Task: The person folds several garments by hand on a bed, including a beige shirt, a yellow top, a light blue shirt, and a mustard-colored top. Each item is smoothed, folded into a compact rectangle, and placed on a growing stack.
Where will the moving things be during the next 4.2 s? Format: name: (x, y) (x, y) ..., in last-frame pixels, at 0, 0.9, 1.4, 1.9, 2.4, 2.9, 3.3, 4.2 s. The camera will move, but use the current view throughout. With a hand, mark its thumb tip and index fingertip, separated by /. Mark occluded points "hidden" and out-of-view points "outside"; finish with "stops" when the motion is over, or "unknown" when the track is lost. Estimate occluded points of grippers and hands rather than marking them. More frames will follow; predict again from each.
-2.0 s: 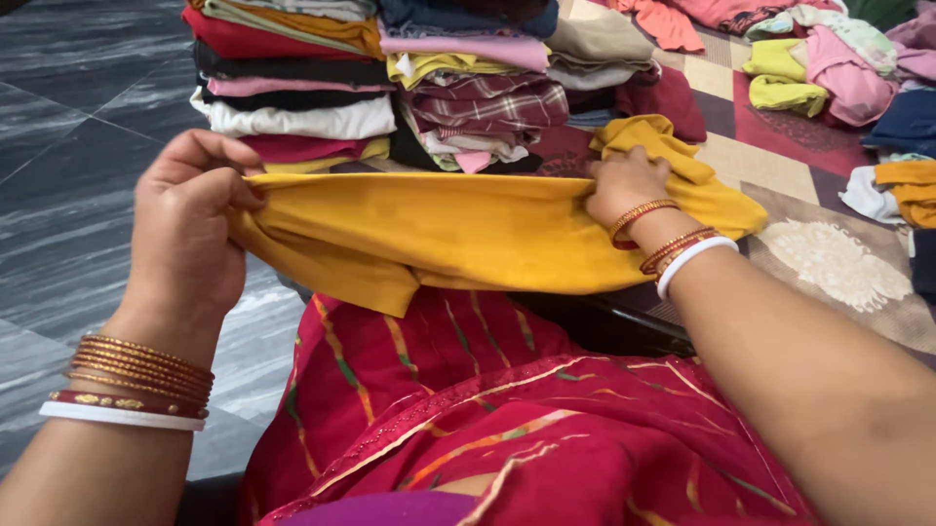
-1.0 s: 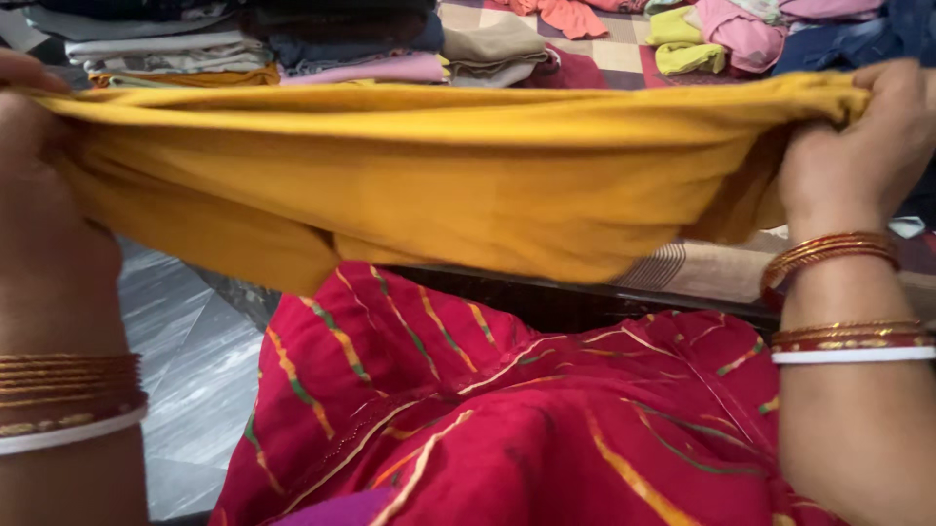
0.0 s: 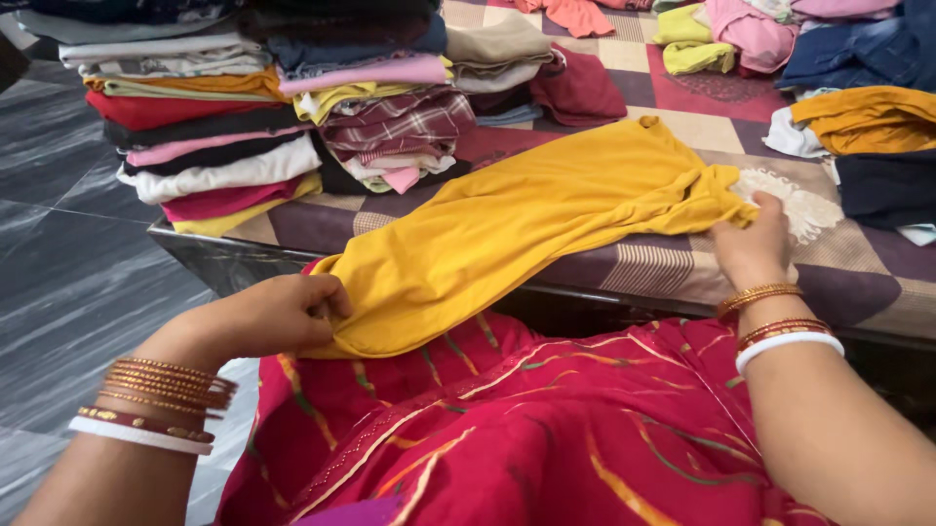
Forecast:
yellow top: (519, 212) (529, 212) (574, 216) (611, 224) (543, 179) (555, 199) (538, 180) (492, 219)
left hand: (328, 331)/(340, 317) (491, 267)/(483, 245) (622, 183)/(613, 174) (675, 162)/(677, 151) (672, 213)/(658, 205) (540, 52)/(532, 48) (686, 183)/(675, 170) (620, 261)/(634, 251)
right hand: (720, 222)/(758, 193) (676, 229)/(695, 201) (683, 250)/(688, 243) (676, 258)/(689, 253) (671, 266)/(666, 266) (666, 260)/(662, 258) (677, 244)/(674, 235) (695, 254)/(683, 256)

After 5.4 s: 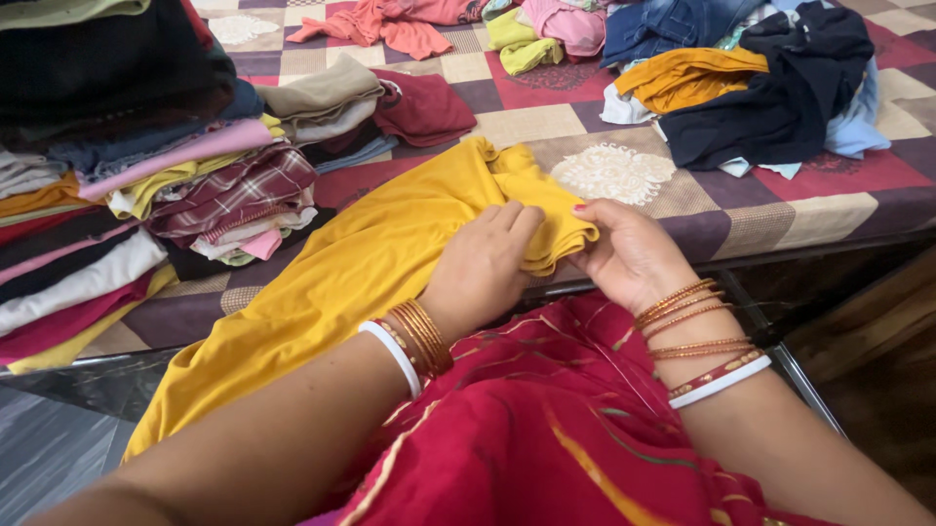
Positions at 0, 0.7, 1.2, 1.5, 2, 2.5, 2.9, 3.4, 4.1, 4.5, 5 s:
yellow top: (383, 263) (342, 294) (322, 301) (327, 296) (342, 298) (344, 297) (344, 296) (351, 295) (364, 289) (443, 229) (467, 263)
left hand: (519, 267)/(534, 226) (482, 264)/(481, 249) (478, 291)/(470, 300) (519, 314)/(507, 307) (529, 314)/(518, 304) (533, 312)/(524, 301) (528, 314)/(527, 298) (536, 313)/(527, 305) (550, 289)/(541, 280) (613, 199)/(599, 197) (484, 133)/(495, 132)
right hand: (584, 210)/(571, 200) (552, 209)/(561, 203) (586, 172)/(588, 172) (518, 213)/(512, 217) (480, 199)/(473, 209) (469, 215)/(458, 213) (477, 187)/(459, 197) (514, 168)/(506, 174) (555, 205)/(534, 216) (589, 110)/(600, 79) (598, 167)/(597, 177)

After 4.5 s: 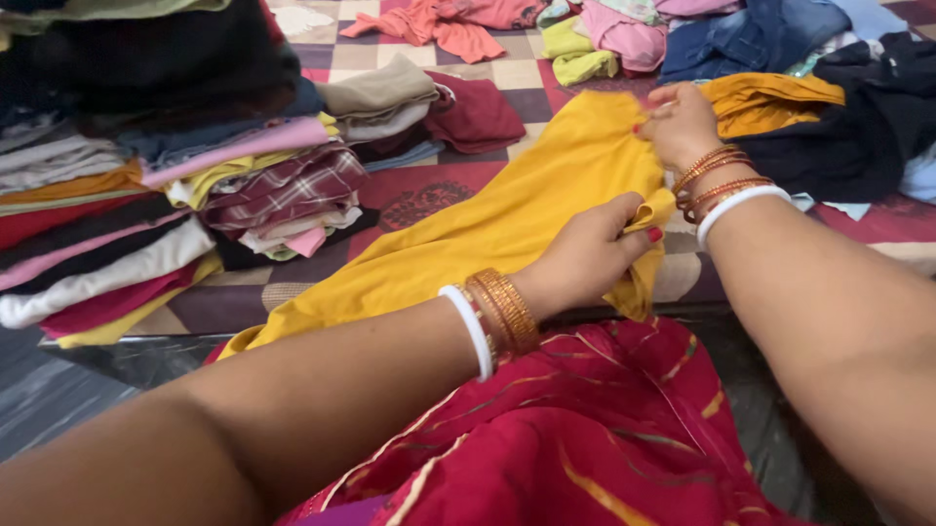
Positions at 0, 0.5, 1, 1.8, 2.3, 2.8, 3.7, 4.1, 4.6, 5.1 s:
yellow top: (475, 241) (497, 279) (444, 291) (493, 247) (522, 282) (516, 236) (537, 245) (514, 248) (517, 245) (608, 243)
left hand: (662, 232)/(645, 227) (527, 148)/(538, 147) (439, 238)/(426, 231) (294, 359)/(298, 342) (337, 380)/(347, 364) (271, 261)/(269, 250) (394, 245)/(392, 221) (399, 176)/(372, 179) (392, 170)/(380, 160) (420, 217)/(385, 193)
right hand: (636, 129)/(651, 97) (640, 188)/(637, 198) (564, 205)/(600, 186) (640, 140)/(653, 144) (676, 192)/(675, 192) (805, 113)/(778, 101) (638, 181)/(647, 194) (556, 236)/(552, 223) (561, 261)/(585, 217) (803, 123)/(806, 138)

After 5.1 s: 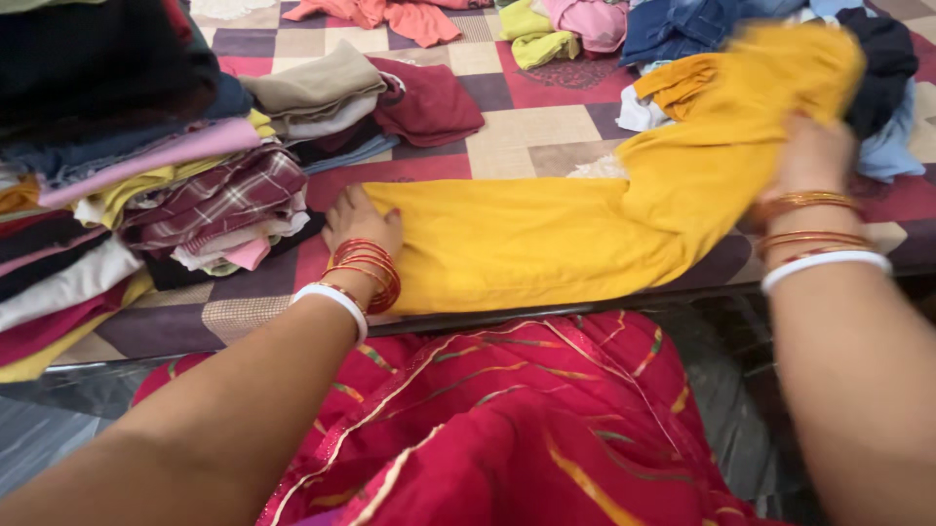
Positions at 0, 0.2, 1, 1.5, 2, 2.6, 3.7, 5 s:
yellow top: (592, 234) (581, 238) (589, 229) (658, 170) (634, 112) (521, 286) (543, 279) (506, 245)
left hand: (394, 212)/(355, 187) (381, 199)/(338, 186) (382, 274)/(368, 268) (218, 29)/(243, 30) (265, 103)/(282, 92) (313, 371)/(280, 294) (304, 355)/(316, 305) (341, 258)/(331, 221)
right hand: (788, 104)/(790, 120) (816, 196)/(838, 208) (836, 231)/(830, 219) outside (879, 141)/(883, 144) (707, 171)/(710, 168) (756, 192)/(757, 191) (561, 263)/(561, 237)

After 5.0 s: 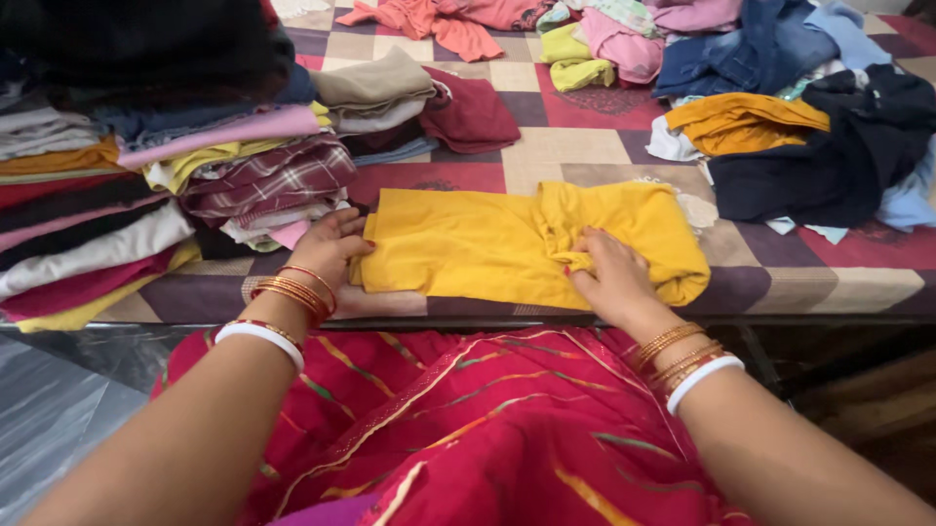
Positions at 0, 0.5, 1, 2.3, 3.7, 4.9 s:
yellow top: (526, 248) (525, 247) (527, 242) (516, 235) (506, 253) (442, 245)
left hand: (368, 245)/(362, 210) (380, 236)/(373, 242) (376, 209)/(395, 159) (389, 231)/(363, 202) (475, 232)/(452, 175) (391, 239)/(391, 213)
right hand: (577, 271)/(580, 246) (570, 269)/(567, 247) (594, 223)/(614, 205) (648, 259)/(657, 243) (578, 243)/(626, 210) (466, 247)/(475, 217)

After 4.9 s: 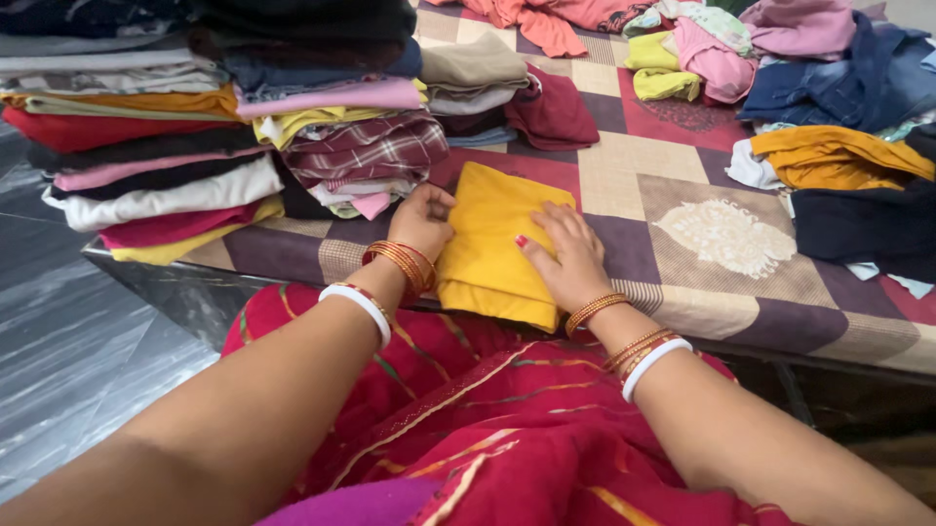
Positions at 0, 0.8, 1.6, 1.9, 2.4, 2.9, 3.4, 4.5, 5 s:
yellow top: (497, 241) (500, 232) (511, 246) (508, 245) (506, 244) (505, 246) (512, 248) (501, 259) (503, 260)
left hand: (446, 229)/(451, 203) (537, 290)/(539, 286) (461, 275)/(463, 271) (458, 285)/(455, 277) (453, 288)/(453, 277) (453, 294)/(454, 283) (454, 299)/(456, 283) (555, 200)/(548, 188) (554, 191)/(545, 182)
right hand: (523, 246)/(535, 218) (558, 199)/(557, 198) (537, 194)/(535, 194) (534, 197)/(535, 193) (528, 190)/(522, 187) (531, 202)/(520, 195) (533, 186)/(534, 183) (529, 287)/(542, 269) (536, 318)/(540, 307)

